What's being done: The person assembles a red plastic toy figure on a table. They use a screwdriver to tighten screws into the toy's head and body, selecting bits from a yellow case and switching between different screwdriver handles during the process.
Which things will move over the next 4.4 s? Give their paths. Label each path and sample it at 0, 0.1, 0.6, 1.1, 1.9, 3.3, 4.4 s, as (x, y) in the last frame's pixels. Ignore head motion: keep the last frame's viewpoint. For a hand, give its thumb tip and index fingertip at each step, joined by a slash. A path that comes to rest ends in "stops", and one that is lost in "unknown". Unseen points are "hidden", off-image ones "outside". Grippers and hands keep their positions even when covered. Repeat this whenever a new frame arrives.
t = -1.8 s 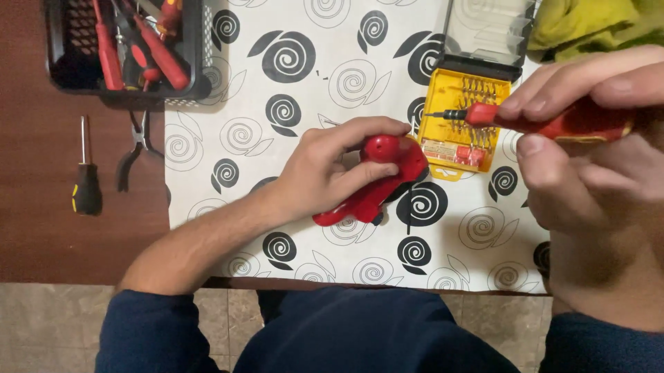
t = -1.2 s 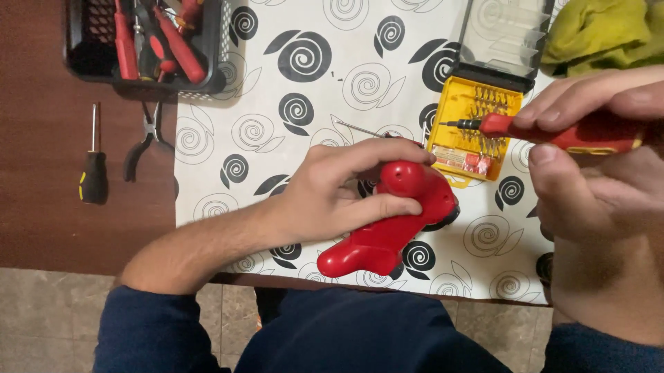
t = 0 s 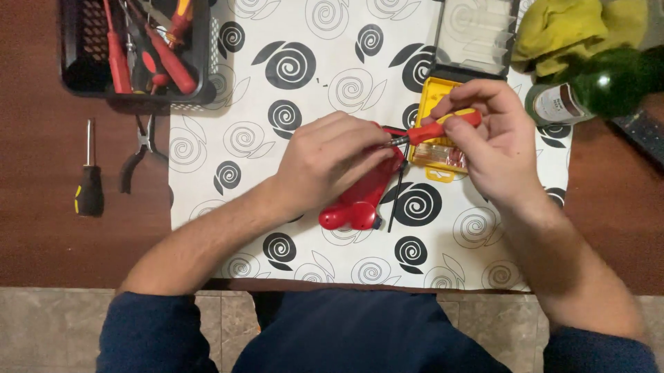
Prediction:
red and yellow screwdriver handle: (440, 127) (440, 130) (453, 129) (463, 199) (446, 210) (490, 201) (476, 206)
small metal screwdriver bit: (386, 144) (386, 145) (394, 139) (431, 144) hidden hidden hidden
left hand: (394, 153)/(387, 141) (392, 153)/(387, 143) (385, 145)/(384, 141) (426, 148)/(433, 143) (474, 99)/(468, 105) (478, 104)/(477, 109) (410, 141)/(411, 129)
right hand: (447, 118)/(455, 97) (447, 122)/(453, 103) (460, 121)/(469, 103) (455, 202)/(452, 185) (434, 209)/(433, 203) (471, 208)/(481, 201) (482, 171)/(483, 157)

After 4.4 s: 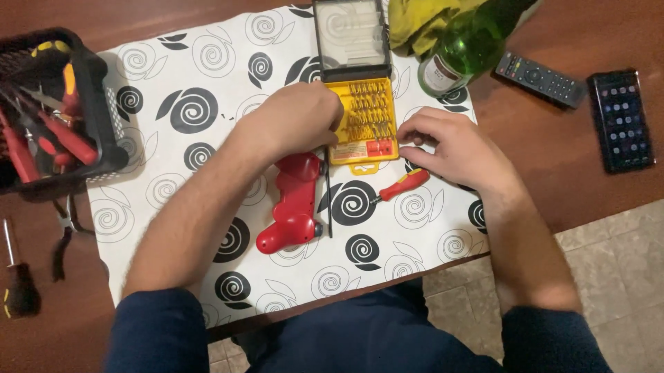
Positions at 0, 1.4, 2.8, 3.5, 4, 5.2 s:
red and yellow screwdriver handle: (404, 184) (404, 184) (404, 184) (404, 184) (404, 184) (360, 127)
small metal screwdriver bit: hidden hidden (400, 137) (406, 153) (408, 139) (330, 106)
left hand: (329, 143)/(327, 133) (330, 141)/(327, 130) (400, 150)/(392, 140) (403, 163)/(407, 159) (407, 153)/(411, 145) (326, 109)/(330, 98)
right hand: (403, 151)/(399, 138) (386, 141)/(388, 132) (401, 132)/(411, 129) (397, 160)/(413, 146) (391, 158)/(412, 141) (348, 136)/(355, 113)

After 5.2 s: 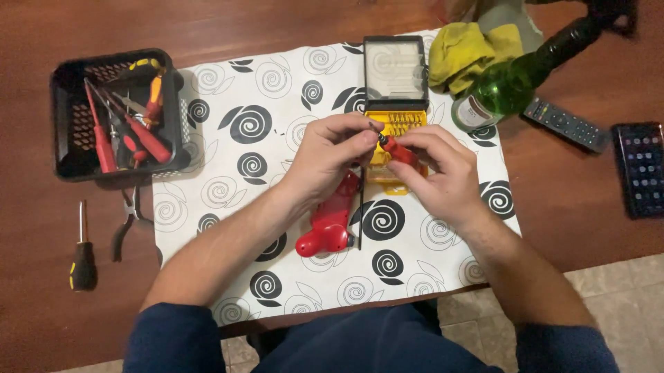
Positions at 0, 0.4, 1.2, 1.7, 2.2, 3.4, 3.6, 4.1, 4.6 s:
red plastic game controller: (333, 210) (333, 210) (333, 210) (333, 210) (333, 210) (333, 210) (331, 208) (329, 193) (323, 197)
red and yellow screwdriver handle: (403, 154) (404, 153) (411, 145) (399, 152) (402, 156) (393, 155) (378, 165) (393, 159) (387, 175)
small metal screwdriver bit: (378, 134) (379, 132) (369, 134) (369, 134) (370, 137) (359, 128) (344, 138) (360, 132) (340, 158)
left hand: (374, 137)/(378, 127) (376, 136)/(381, 126) (365, 135)/(375, 131) (366, 137)/(364, 135) (369, 147)/(371, 129) (307, 157)/(304, 169) (337, 195)/(323, 186) (343, 168)/(343, 137) (339, 170)/(342, 138)
right hand: (389, 161)/(398, 141) (394, 157)/(402, 138) (408, 147)/(413, 131) (407, 154)/(395, 145) (397, 166)/(401, 143) (385, 164)/(386, 147) (375, 171)/(373, 157) (388, 166)/(384, 148) (375, 175)/(372, 162)

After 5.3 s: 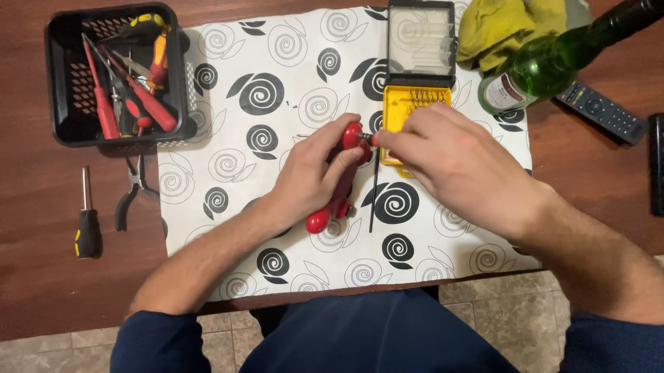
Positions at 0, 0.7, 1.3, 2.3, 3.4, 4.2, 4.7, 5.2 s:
red plastic game controller: (341, 180) (336, 177) (332, 181) (336, 177) (359, 184) (360, 179) (360, 185) (361, 193)
red and yellow screwdriver handle: (399, 147) (380, 132) (388, 134) (375, 125) (389, 124) (411, 109) (413, 119) (412, 118)
small metal screwdriver bit: (361, 135) (350, 128) (354, 129) (346, 127) (363, 131) (361, 127) hidden hidden
left hand: (358, 150)/(359, 124) (349, 141)/(351, 126) (352, 145)/(348, 114) (347, 140)/(349, 117) (363, 147)/(366, 127) (363, 145)/(355, 116) (368, 154)/(361, 121) (369, 167)/(363, 133)
right hand: (399, 157)/(378, 138) (378, 140)/(375, 128) (379, 138)/(409, 131) (381, 107)/(385, 125) (385, 121)/(398, 132) (399, 114)/(402, 81) (388, 132)/(403, 105) (393, 134)/(416, 91)

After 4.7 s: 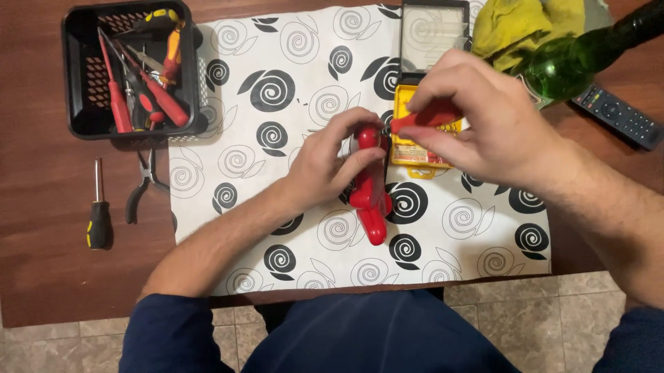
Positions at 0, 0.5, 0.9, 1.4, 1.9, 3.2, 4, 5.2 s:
red plastic game controller: (370, 182) (371, 191) (370, 192) (372, 198) (373, 205) (354, 215) (358, 214) (355, 208)
red and yellow screwdriver handle: (426, 117) (425, 116) (420, 148) (416, 154) (411, 166) (424, 195) hidden (407, 149)
left hand: (378, 152)/(372, 118) (379, 165)/(373, 131) (376, 163)/(373, 128) (378, 169)/(376, 134) (379, 176)/(374, 135) (358, 188)/(359, 137) (365, 184)/(364, 136) (361, 170)/(354, 125)
right hand: (400, 130)/(417, 103) (405, 132)/(431, 88) (414, 169)/(418, 131) (419, 152)/(416, 136) (412, 181)/(415, 178) (417, 217)/(419, 196) (386, 191)/(379, 164) (414, 168)/(436, 133)

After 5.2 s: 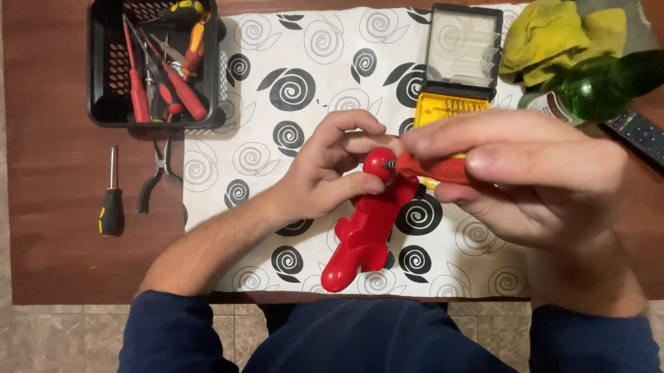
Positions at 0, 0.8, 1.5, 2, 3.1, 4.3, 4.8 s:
red plastic game controller: (371, 220) (364, 214) (370, 213) (375, 217) (361, 233) (367, 239) (368, 238)
red and yellow screwdriver handle: (436, 169) (445, 181) (443, 159) (431, 167) hidden (438, 203) (430, 214)
left hand: (380, 181)/(377, 135) (369, 170)/(363, 123) (369, 168)/(365, 124) (380, 179)/(377, 135) (369, 203)/(374, 152) (381, 204)/(384, 158) (380, 203)/(384, 153)
right hand: (440, 187)/(470, 156) (440, 214)/(433, 160) (435, 185)/(476, 165) (433, 189)/(450, 155) unknown

